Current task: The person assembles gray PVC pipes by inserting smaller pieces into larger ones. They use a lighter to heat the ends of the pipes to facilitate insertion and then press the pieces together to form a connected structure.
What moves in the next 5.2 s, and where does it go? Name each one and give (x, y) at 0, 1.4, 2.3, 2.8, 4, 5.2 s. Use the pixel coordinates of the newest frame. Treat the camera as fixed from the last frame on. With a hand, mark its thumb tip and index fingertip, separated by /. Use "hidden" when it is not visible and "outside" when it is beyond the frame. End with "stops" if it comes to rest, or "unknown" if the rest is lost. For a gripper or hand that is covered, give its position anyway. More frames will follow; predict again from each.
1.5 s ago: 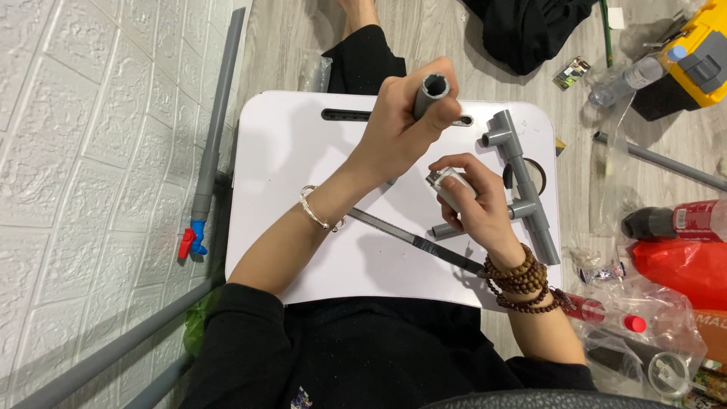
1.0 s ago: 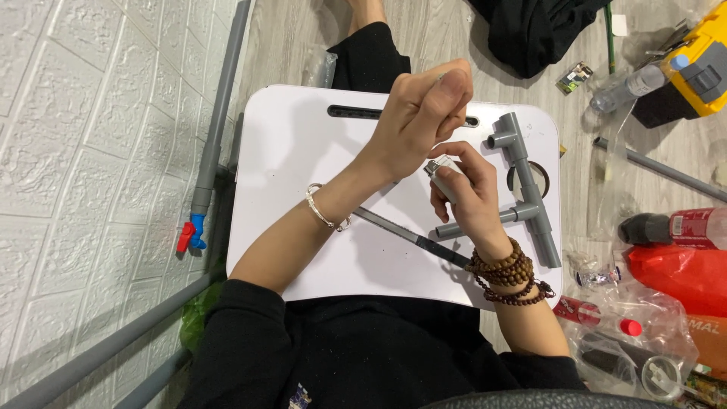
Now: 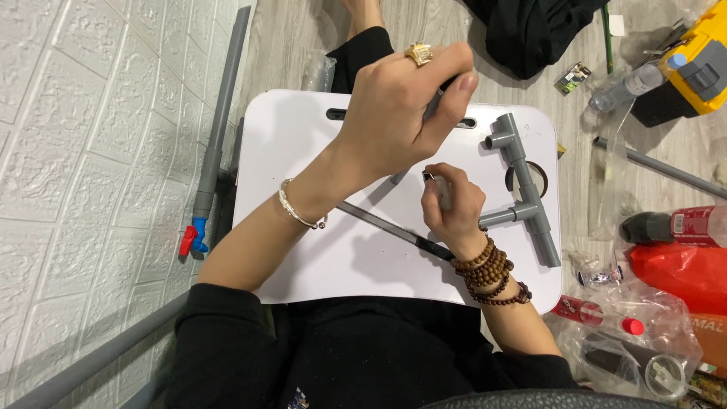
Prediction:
straight gray PVC pipe with a joint: (423, 127) (406, 170) (418, 158) (418, 164) (433, 149) (430, 178)
white lighter: (440, 189) (441, 190) (439, 188) (466, 179) (451, 189) hidden
left hand: (470, 70)/(461, 88) (464, 81)/(462, 82) (508, 97)/(445, 90) (499, 94)/(479, 75) (481, 102)/(483, 69) (486, 115)/(495, 80)
right hand: (432, 182)/(433, 169) (433, 183)/(441, 174) (431, 180)/(440, 173) (462, 170)/(473, 152) (445, 183)/(443, 168) (403, 181)/(423, 188)

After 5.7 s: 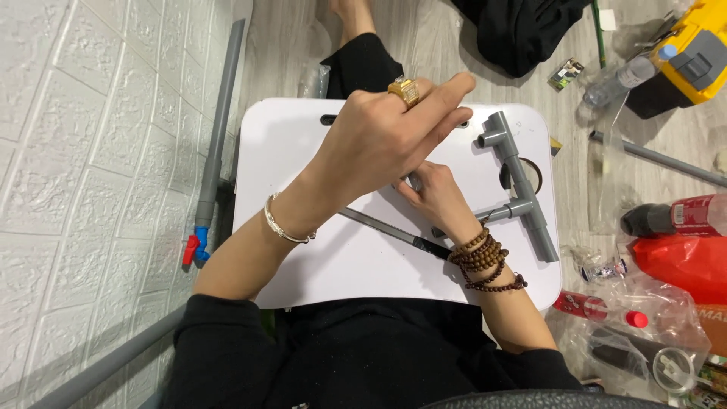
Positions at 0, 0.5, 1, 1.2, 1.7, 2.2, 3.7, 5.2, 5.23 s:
straight gray PVC pipe with a joint: (417, 170) (412, 163) (421, 156) (419, 155) (419, 155) (421, 156) (419, 175) (426, 156) (426, 156)
left hand: (464, 108)/(464, 78) (454, 105)/(461, 79) (468, 104)/(449, 87) (462, 95)/(439, 96) (464, 99)/(437, 102) (459, 95)/(434, 104) (470, 108)/(456, 100) (459, 99)/(454, 83) (458, 99)/(454, 82)
right hand: (396, 183)/(404, 178) (395, 182)/(405, 180) (440, 175)/(434, 160) (434, 179)/(428, 166) (440, 172)/(441, 169) stops

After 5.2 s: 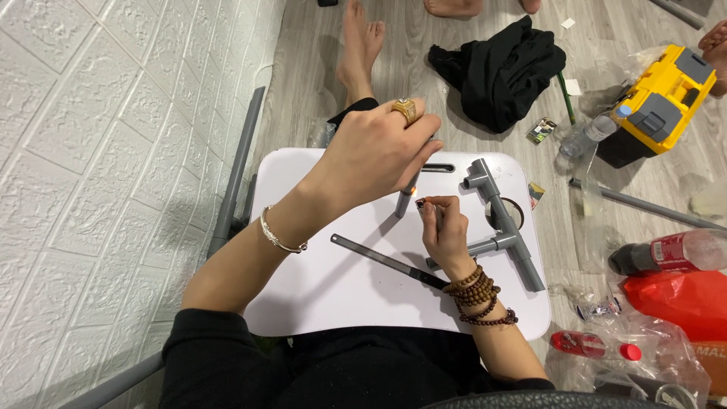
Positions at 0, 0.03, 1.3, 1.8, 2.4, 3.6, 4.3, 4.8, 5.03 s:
straight gray PVC pipe with a joint: (410, 185) (410, 185) (411, 175) (412, 171) (411, 171) (405, 172) (400, 174) (397, 177) (393, 194)
left hand: (434, 138)/(429, 126) (434, 138)/(430, 125) (459, 119)/(420, 120) (460, 116)/(411, 121) (445, 130)/(411, 120) (406, 141)/(412, 142) (401, 150)/(415, 140) (426, 141)/(447, 144) (383, 170)/(377, 152)
right hand: (429, 204)/(427, 202) (429, 204)/(427, 202) (421, 200)/(425, 197) (419, 201)/(423, 199) (426, 198)/(429, 197) (420, 200)/(423, 198) (435, 209)/(438, 197) (389, 216)/(390, 208) (411, 225)/(411, 214)

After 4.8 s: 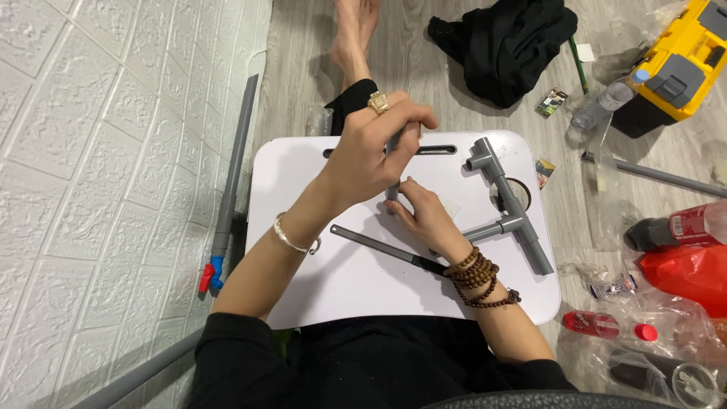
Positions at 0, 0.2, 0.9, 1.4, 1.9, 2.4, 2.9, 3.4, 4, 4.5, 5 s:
straight gray PVC pipe with a joint: (393, 165) (390, 183) (392, 242) (394, 244) (389, 234) (384, 217) (382, 218) (379, 212) (379, 223) (379, 206) (380, 202)
left hand: (417, 126)/(439, 128) (375, 159)/(368, 141) (350, 242)/(333, 227) (352, 245)/(336, 227) (353, 236)/(349, 214) (369, 223)/(366, 204) (369, 222)/(373, 208) (367, 221)/(367, 188) (366, 247)/(370, 213) (371, 208)/(372, 179) (374, 203)/(374, 174)
right hand: (389, 205)/(390, 196) (412, 213)/(412, 202) (439, 254)/(435, 230) (440, 254)/(433, 231) (439, 245)/(435, 228) (421, 227)/(418, 207) (413, 220)/(405, 207) (413, 224)/(408, 189) (397, 251)/(401, 211) (395, 216)/(402, 178) (391, 213)/(402, 172)

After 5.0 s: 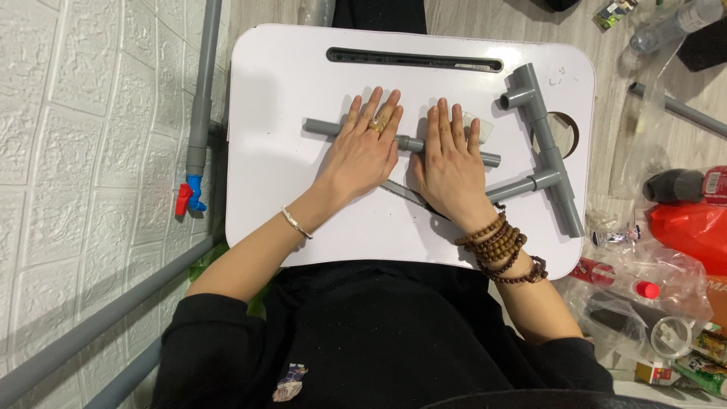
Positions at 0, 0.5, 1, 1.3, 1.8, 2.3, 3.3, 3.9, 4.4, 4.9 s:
straight gray PVC pipe with a joint: (402, 142) (396, 167) (398, 153) (399, 141) (400, 158) (403, 136) (404, 143) (401, 157) (405, 145) (405, 141)
gray PVC assembly with two tee fittings: (548, 150) (548, 150) (548, 150) (548, 150) (529, 154) (532, 152) (536, 157) stops
left hand: (396, 142)/(401, 105) (383, 184)/(388, 147) (392, 168)/(390, 130) (392, 148)/(393, 106) (387, 181)/(394, 142) (393, 149)/(394, 108) (391, 164)/(394, 123) (382, 196)/(389, 153) (373, 159)/(385, 117) (370, 146)/(366, 121)
right hand: (413, 157)/(436, 108) (401, 195)/(427, 147) (419, 180)/(422, 139) (423, 160)/(427, 116) (414, 195)/(422, 150) (421, 152)/(436, 106) (422, 166)/(430, 120) (424, 198)/(425, 151) (430, 165)/(436, 127) (441, 158)/(454, 126)

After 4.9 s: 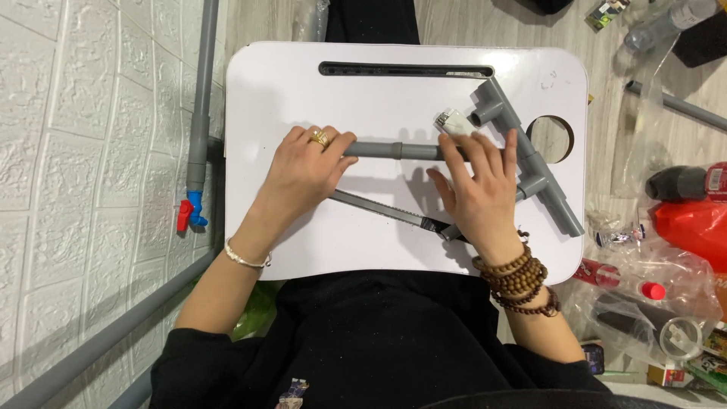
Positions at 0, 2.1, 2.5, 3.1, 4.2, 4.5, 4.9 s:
straight gray PVC pipe with a joint: (392, 150) (341, 128) (340, 123) (346, 152) (330, 155) (335, 151) (320, 153)
left hand: (358, 157)/(353, 133) (305, 147)/(297, 134) (302, 147)/(296, 134) (307, 170)/(300, 152) (295, 170)/(291, 157) (298, 165)/(295, 151) (317, 172)/(310, 142)

